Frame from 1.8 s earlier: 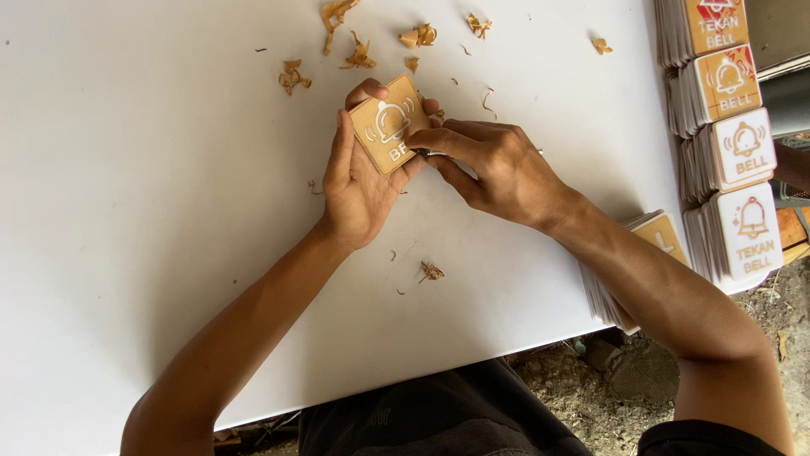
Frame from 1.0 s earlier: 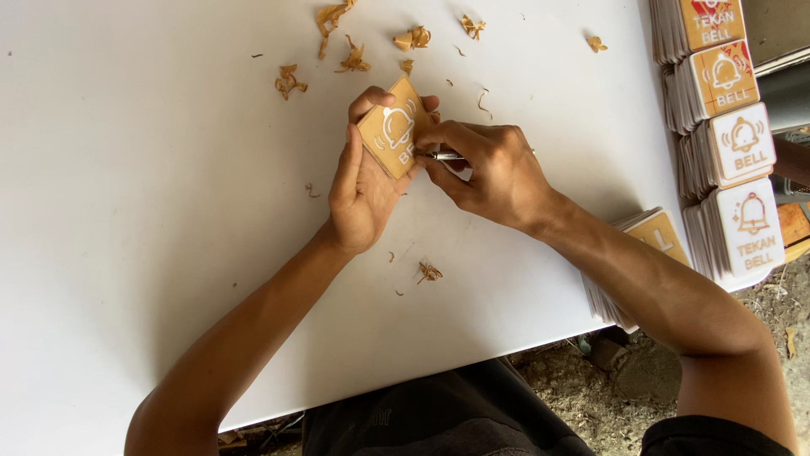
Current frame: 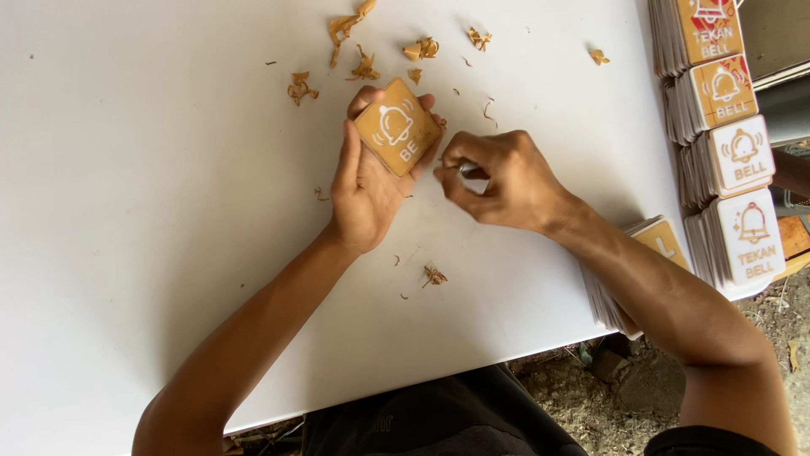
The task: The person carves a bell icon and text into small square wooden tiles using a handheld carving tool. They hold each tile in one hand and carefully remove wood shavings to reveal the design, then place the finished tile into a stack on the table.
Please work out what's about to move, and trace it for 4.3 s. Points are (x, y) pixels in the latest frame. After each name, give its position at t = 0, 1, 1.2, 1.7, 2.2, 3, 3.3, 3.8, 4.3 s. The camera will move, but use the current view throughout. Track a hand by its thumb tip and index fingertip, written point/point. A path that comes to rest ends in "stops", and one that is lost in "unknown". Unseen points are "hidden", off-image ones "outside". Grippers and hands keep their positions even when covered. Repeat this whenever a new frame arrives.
tan square tile with white bell icon and BELL text: (397, 127) (384, 125) stops
slim metal carving knife: (463, 167) (448, 159) (442, 158) (440, 166) (432, 166) (449, 144) (439, 155) hidden hidden
left hand: (344, 124)/(381, 93) (326, 115)/(366, 91) (335, 119)/(374, 95) (335, 117)/(376, 103) (334, 116)/(373, 111) (332, 115)/(367, 99) (335, 116)/(377, 101) (330, 111)/(371, 111) (338, 114)/(375, 112)
right hand: (442, 175)/(449, 173) (449, 169)/(439, 152) (444, 163)/(425, 151) (445, 165)/(431, 166) (438, 163)/(419, 164) (453, 148)/(437, 137) (448, 153)/(425, 147) (441, 155)/(423, 149) (442, 158)/(420, 138)

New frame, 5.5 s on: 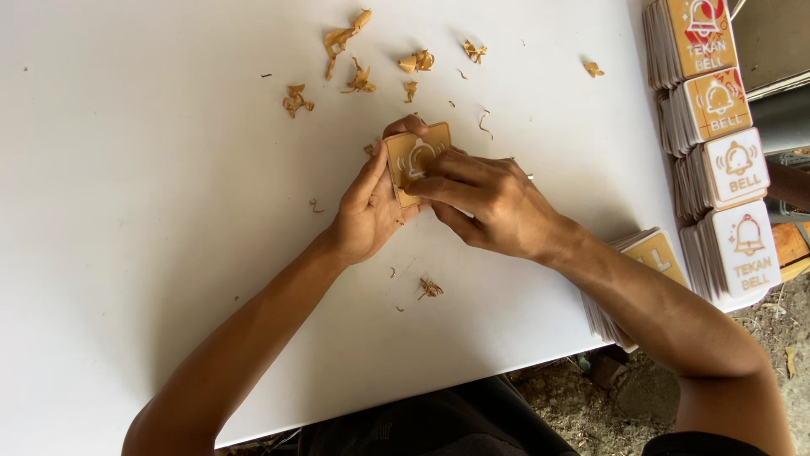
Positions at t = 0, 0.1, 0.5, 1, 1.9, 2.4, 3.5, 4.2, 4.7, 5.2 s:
tan square tile with white bell icon and BELL text: (419, 161) (420, 162) (422, 163) (421, 163) (419, 165) (420, 166) (436, 171) (348, 127) (307, 115) (265, 125)
slim metal carving knife: hidden hidden (429, 203) (421, 195) (419, 196) (419, 197) (477, 131) (518, 112) (505, 207) hidden
long thin strip of tan paper: hidden hidden hidden hidden hidden hidden (438, 125) (446, 94) (416, 169) (425, 179)
left hand: (377, 139)/(420, 126) (378, 141)/(420, 129) (386, 136)/(429, 126) (382, 139)/(424, 129) (381, 138)/(419, 134) (378, 138)/(421, 138) (390, 141)/(440, 125) (291, 118)/(329, 88) (261, 134)/(264, 95) (241, 140)/(216, 112)
right hand: (429, 193)/(408, 196) (432, 191)/(410, 197) (428, 192)/(409, 200) (430, 195)/(410, 193) (423, 195)/(405, 204) (421, 195)/(399, 191) (472, 134)/(450, 114) (519, 119)/(509, 93) (490, 210)/(473, 226) (527, 210)/(527, 223)

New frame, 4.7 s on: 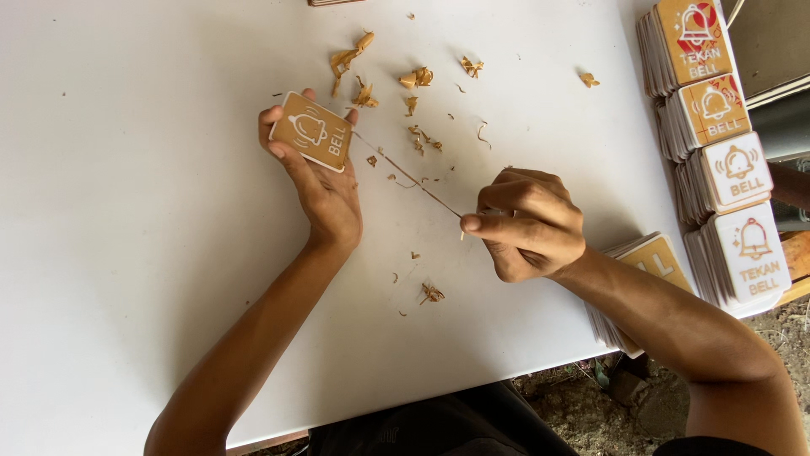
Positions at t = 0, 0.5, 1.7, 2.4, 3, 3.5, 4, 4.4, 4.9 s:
tan square tile with white bell icon and BELL text: (311, 130) (274, 141) (397, 172) (424, 200) (440, 225) outside (751, 109) (757, 101) (757, 101)
slim metal carving knife: (496, 213) hidden (481, 168) (493, 144) (459, 225) outside (768, 95) hidden hidden
left hand: (270, 149)/(273, 114) (252, 155)/(230, 130) (367, 157)/(396, 133) (435, 196)/(435, 166) (433, 246)/(422, 207) (463, 304)/(485, 279) (479, 281)/(515, 248) stops
right hand: (483, 216)/(465, 231) (520, 216)/(519, 228) (451, 177)/(468, 172) (481, 158)/(490, 148) (445, 233)/(456, 215) (764, 197)/outside (702, 138)/(763, 110) (650, 332)/(702, 244) (610, 294)/(620, 251)

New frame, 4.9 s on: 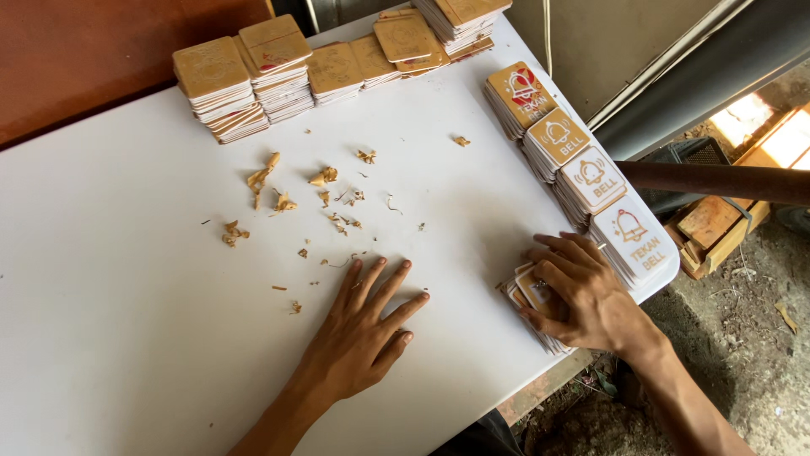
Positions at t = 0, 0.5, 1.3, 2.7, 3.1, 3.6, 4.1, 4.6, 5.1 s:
paper-covered white square tile with tan bell icon: (404, 38) (404, 38) hidden (350, 52) (321, 266) (342, 219) (340, 221) (346, 213) (357, 218)
slim metal carving knife: hidden hidden hidden (340, 10) (335, 273) (367, 237) hidden hidden hidden
left hand: (409, 332)/(427, 295) (351, 302)/(391, 284) (365, 299)/(384, 297) (355, 317)/(370, 277) (263, 228)/(371, 232) (304, 217)/(333, 192) (296, 218)/(325, 203) (304, 211)/(333, 195) (321, 210)/(356, 185)
right hand: (525, 310)/(519, 271) (421, 85)/(418, 69) (380, 94)/(352, 32) (370, 89)/(361, 32) (355, 245)/(280, 251) (390, 238)/(369, 232) (362, 251)/(351, 254) (370, 239)/(352, 243) (376, 227)/(353, 225)

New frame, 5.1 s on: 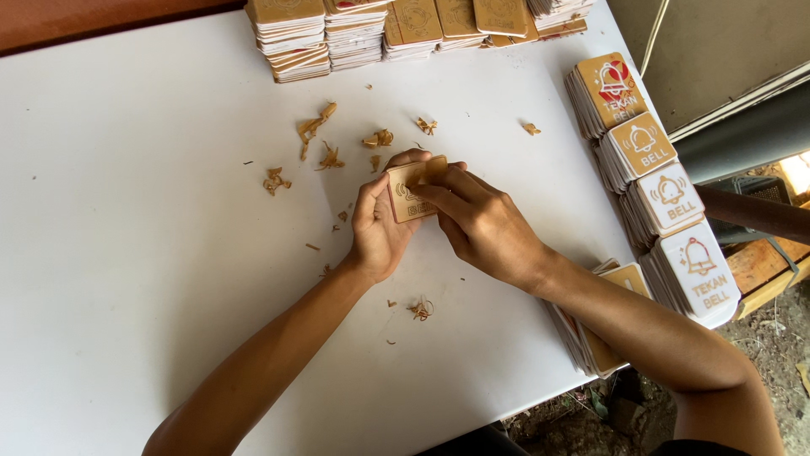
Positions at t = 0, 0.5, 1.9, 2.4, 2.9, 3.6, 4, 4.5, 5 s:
paper-covered white square tile with tan bell icon: (418, 189) (418, 190) (397, 179) (397, 178) (391, 175) (393, 173) (399, 178) stops
slim metal carving knife: hidden hidden hidden hidden hidden hidden hidden (431, 195) (454, 175)
torn piece of tan masking paper: hidden hidden hidden hidden hidden hidden (398, 199) (399, 186) (411, 158)
left hand: (383, 172)/(423, 152) (380, 178)/(425, 151) (360, 175)/(380, 163) (361, 173)/(381, 163) (355, 172)/(374, 160) (355, 174)/(373, 165) (361, 175)/(389, 164) (361, 171)/(389, 156) (364, 173)/(398, 148)
right hand: (438, 202)/(414, 195) (437, 199)/(411, 190) (434, 231)/(405, 224) (433, 232)/(405, 224) (427, 230)/(401, 221) (417, 225)/(397, 216) (427, 220)/(400, 206) (441, 199)/(415, 184) (466, 179)/(446, 160)

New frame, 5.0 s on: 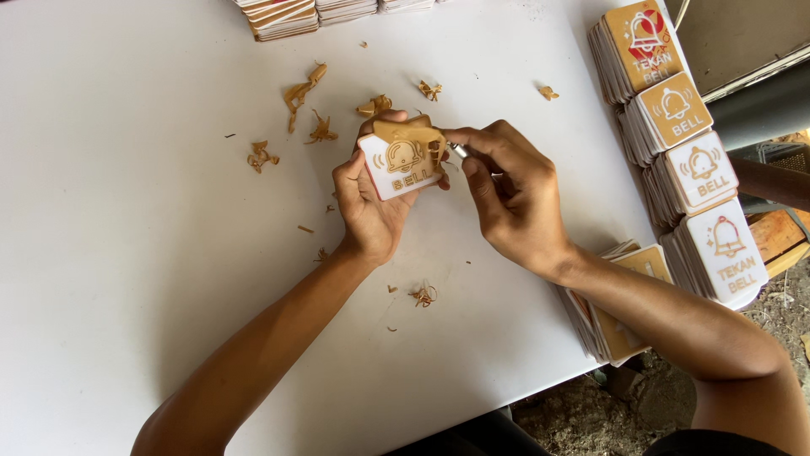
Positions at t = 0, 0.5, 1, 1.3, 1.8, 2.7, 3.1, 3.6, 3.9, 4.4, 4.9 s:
paper-covered white square tile with tan bell icon: (401, 157) (386, 147) (380, 148) (380, 147) (381, 149) (375, 151) (379, 152) (376, 152) (375, 153) (387, 160) (400, 165)
slim metal carving knife: (459, 151) (527, 102) (465, 135) (467, 150) (428, 160) hidden hidden hidden (429, 171) (430, 179) (456, 164)
torn piece of tan masking paper: (410, 130) (503, 68) hidden hidden hidden hidden hidden hidden hidden hidden hidden
left hand: (358, 147)/(396, 118) (350, 142)/(384, 106) (346, 143)/(371, 113) (336, 144)/(366, 108) (338, 148)/(367, 116) (334, 148)/(363, 122) (336, 149)/(366, 128) (333, 145)/(365, 128) (335, 147)/(362, 130) (343, 148)/(380, 127) (358, 150)/(412, 114)
right hand: (473, 155)/(450, 133) (533, 116)/(528, 79) (488, 149)/(476, 78) (465, 156)/(438, 123) (453, 173)/(428, 163) (449, 179)/(426, 173) (450, 181)/(425, 177) (439, 179)/(415, 174) (440, 178)/(415, 165) (451, 182)/(424, 172) (468, 164)/(442, 149)

